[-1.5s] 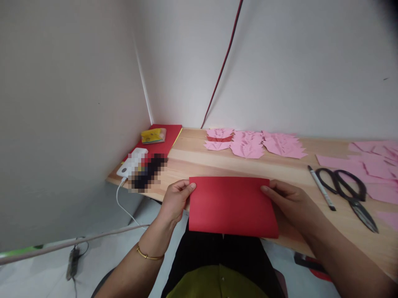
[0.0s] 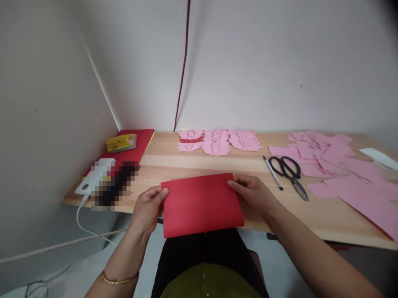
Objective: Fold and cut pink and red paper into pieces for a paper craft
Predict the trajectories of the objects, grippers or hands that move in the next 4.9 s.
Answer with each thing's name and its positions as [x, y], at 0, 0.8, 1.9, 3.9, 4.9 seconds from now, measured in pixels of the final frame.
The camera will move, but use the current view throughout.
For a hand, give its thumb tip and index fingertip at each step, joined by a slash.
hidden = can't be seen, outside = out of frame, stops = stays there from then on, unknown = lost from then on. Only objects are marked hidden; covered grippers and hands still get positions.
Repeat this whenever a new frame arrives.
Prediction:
folded red paper sheet: [201, 204] [202, 204] [201, 195] hidden [190, 186]
left hand: [171, 190]/[169, 192] [170, 188]/[169, 192] [175, 180]/[176, 178] unknown
right hand: [228, 182]/[230, 189] [228, 182]/[235, 191] [214, 182]/[219, 184] [272, 169]/[271, 164] [258, 201]/[252, 190]

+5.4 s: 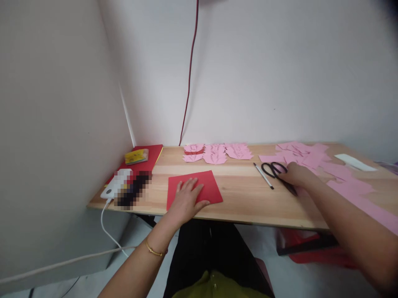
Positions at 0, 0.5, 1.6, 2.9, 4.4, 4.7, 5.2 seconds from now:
black-handled scissors: [281, 176] [282, 179] [237, 244] [236, 194] [238, 191] [234, 191] [227, 195]
left hand: [208, 202]/[204, 186] [230, 199]/[221, 182] [221, 203]/[221, 209] [196, 198]/[196, 186] [201, 192]/[203, 183] stops
right hand: [277, 175]/[285, 174] [271, 183]/[275, 180] [233, 244]/[233, 241] [235, 193]/[237, 193] [241, 194]/[242, 194] [237, 194]/[237, 194] [234, 206]/[227, 198]

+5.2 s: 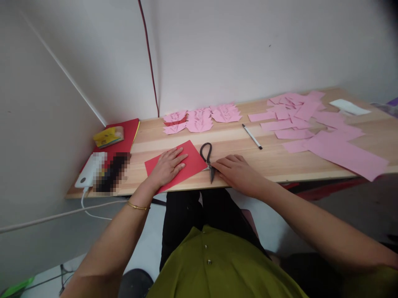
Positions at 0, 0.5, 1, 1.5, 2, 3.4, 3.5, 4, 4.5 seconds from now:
folded red paper sheet: [177, 166] [176, 165] [177, 164] [178, 163] [179, 162] [184, 158] stops
black-handled scissors: [209, 164] [206, 165] [204, 169] [199, 173] [197, 173] [189, 177] [186, 177] [176, 182] [172, 201]
right hand: [219, 174]/[211, 167] [217, 173]/[211, 173] [213, 176]/[207, 176] [208, 179]/[202, 178] [207, 179]/[201, 177] [199, 183]/[191, 181] [196, 184]/[189, 182] [187, 187]/[180, 185] [185, 207]/[176, 207]

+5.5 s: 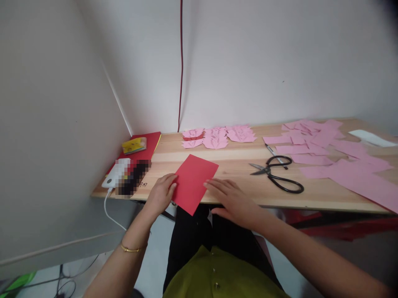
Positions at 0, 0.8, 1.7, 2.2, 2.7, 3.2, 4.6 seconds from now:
folded red paper sheet: [193, 182] [202, 176] [220, 185] [217, 195] [211, 213] [208, 215] [206, 214]
red paper half sheet: hidden [196, 189] [163, 162] stops
left hand: [176, 184]/[179, 177] [179, 189]/[183, 182] [194, 204]/[201, 183] [195, 203]/[195, 214] [200, 212]/[199, 210] [190, 209]/[194, 202] [185, 204]/[188, 198]
right hand: [214, 206]/[205, 186] [215, 190]/[216, 191] [238, 196]/[232, 196] [236, 192]/[232, 190] [233, 213]/[228, 209] [226, 209]/[233, 214] [224, 198]/[223, 203]

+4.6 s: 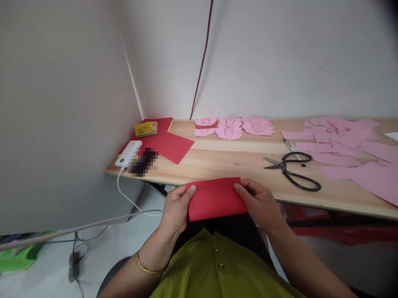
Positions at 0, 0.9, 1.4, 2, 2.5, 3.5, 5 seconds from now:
folded red paper sheet: [216, 199] [213, 198] [213, 198] [214, 198] [219, 167] [219, 168] [221, 170]
left hand: [196, 187]/[198, 182] [197, 186]/[196, 181] [198, 187]/[197, 184] [194, 184]/[196, 185] [205, 157]/[198, 167] [207, 160]/[203, 162] [232, 206]/[228, 177]
right hand: [235, 185]/[232, 190] [236, 184]/[234, 191] [235, 185]/[234, 192] [236, 186]/[235, 193] [237, 159]/[239, 167] [226, 164]/[232, 167] [221, 158]/[226, 160]

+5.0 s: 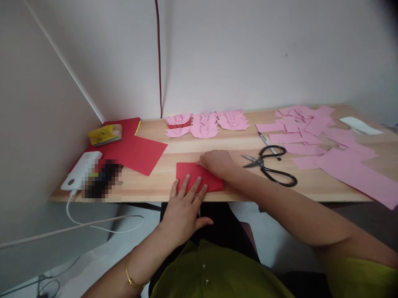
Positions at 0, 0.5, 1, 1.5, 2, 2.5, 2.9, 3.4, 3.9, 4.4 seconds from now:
folded red paper sheet: [199, 177] [198, 178] [199, 177] [195, 180] [210, 177] [206, 176] [204, 180] [195, 202] [189, 186] [191, 174]
left hand: [213, 220]/[207, 185] [235, 220]/[223, 183] [219, 228]/[206, 190] [210, 218]/[196, 190] [198, 212]/[192, 191] [186, 209]/[188, 195] [187, 206]/[186, 198] [177, 202]/[185, 208] [169, 182]/[175, 181] [170, 166]/[171, 169]
right hand: [198, 162]/[205, 162] [198, 162]/[205, 163] [198, 162]/[204, 162] [191, 171]/[190, 166] [223, 169]/[226, 160] [193, 223]/[196, 190] [221, 204]/[218, 192] [222, 214]/[214, 211] [212, 169]/[206, 173] [209, 163]/[208, 168]

